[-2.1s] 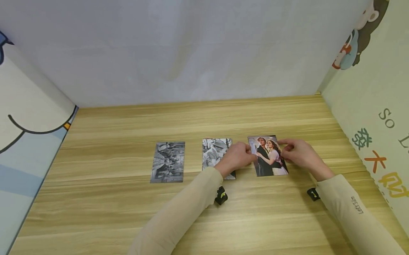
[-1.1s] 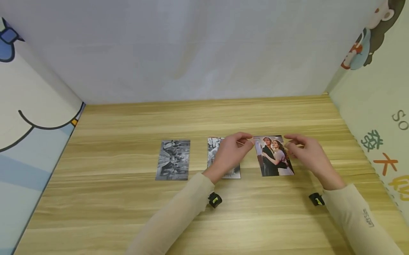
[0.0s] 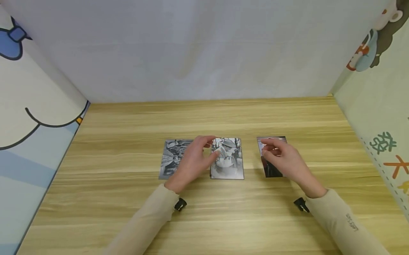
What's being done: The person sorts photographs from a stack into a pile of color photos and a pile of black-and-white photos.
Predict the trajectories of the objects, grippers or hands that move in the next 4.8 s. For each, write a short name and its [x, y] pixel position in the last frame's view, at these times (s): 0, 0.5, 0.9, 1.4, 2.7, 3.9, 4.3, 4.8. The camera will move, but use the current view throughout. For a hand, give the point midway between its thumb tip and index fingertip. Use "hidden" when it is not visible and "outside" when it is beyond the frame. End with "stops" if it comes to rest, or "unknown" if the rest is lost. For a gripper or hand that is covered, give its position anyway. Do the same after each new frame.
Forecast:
left hand: [214, 144] [209, 147] [207, 152] [205, 158] [212, 154] [209, 152] [207, 152] [203, 150]
right hand: [256, 145] [250, 147] [243, 150] [240, 152] [239, 150] [239, 150] [237, 150] [234, 148]

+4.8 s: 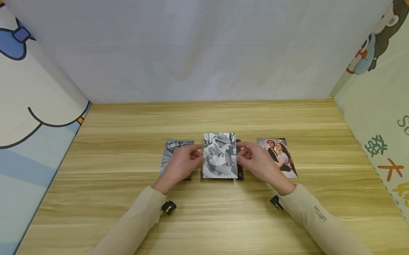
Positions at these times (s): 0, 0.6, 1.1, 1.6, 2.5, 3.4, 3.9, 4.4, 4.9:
black-and-white photo of a man in a hat: [220, 155] [213, 155] [208, 155] [201, 155] [190, 154] [179, 155] [178, 157] stops
left hand: [202, 151] [196, 151] [191, 152] [184, 152] [173, 150] [164, 151] stops
right hand: [233, 149] [226, 149] [221, 149] [214, 147] [204, 146] [194, 148] [192, 150] stops

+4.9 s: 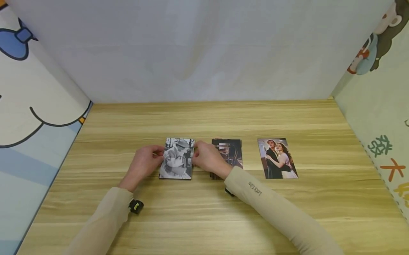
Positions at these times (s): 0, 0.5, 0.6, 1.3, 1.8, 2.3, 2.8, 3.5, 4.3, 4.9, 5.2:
left hand: [164, 152] [164, 152] [164, 152] [170, 149] [180, 150] [193, 153] [206, 153] [209, 153] [209, 156] stops
right hand: [192, 151] [192, 151] [192, 151] [198, 146] [207, 147] [222, 150] [234, 151] [237, 153] stops

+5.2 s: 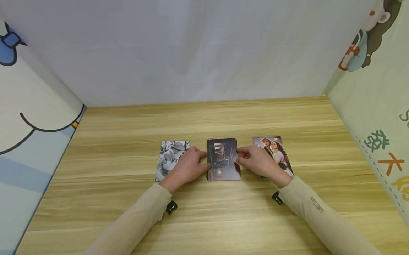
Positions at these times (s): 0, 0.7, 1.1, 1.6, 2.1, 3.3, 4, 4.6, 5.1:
dark color photo of a room interior: [224, 160] [226, 163] [226, 162] [230, 158] [233, 157] [249, 157] [257, 156] [264, 156] [268, 155]
left hand: [205, 157] [208, 160] [207, 159] [209, 157] [212, 156] [228, 155] [235, 154] [241, 153] [244, 154]
right hand: [233, 153] [237, 155] [237, 155] [240, 152] [244, 150] [260, 151] [267, 151] [273, 150] [277, 150]

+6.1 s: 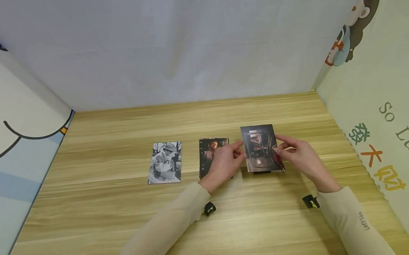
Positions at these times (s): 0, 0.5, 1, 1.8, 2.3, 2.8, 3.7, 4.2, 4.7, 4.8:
left hand: [239, 147] [242, 147] [244, 148] [244, 149] [246, 150] [247, 156] [244, 153] stops

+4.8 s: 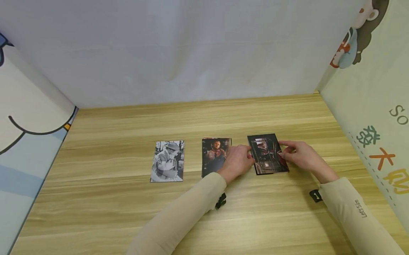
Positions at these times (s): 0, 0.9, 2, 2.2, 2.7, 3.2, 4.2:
left hand: [246, 152] [247, 151] [236, 150] [228, 150] [210, 152] [204, 154] [201, 154]
right hand: [274, 147] [274, 145] [267, 146] [263, 147] [253, 151] [241, 152] [232, 152]

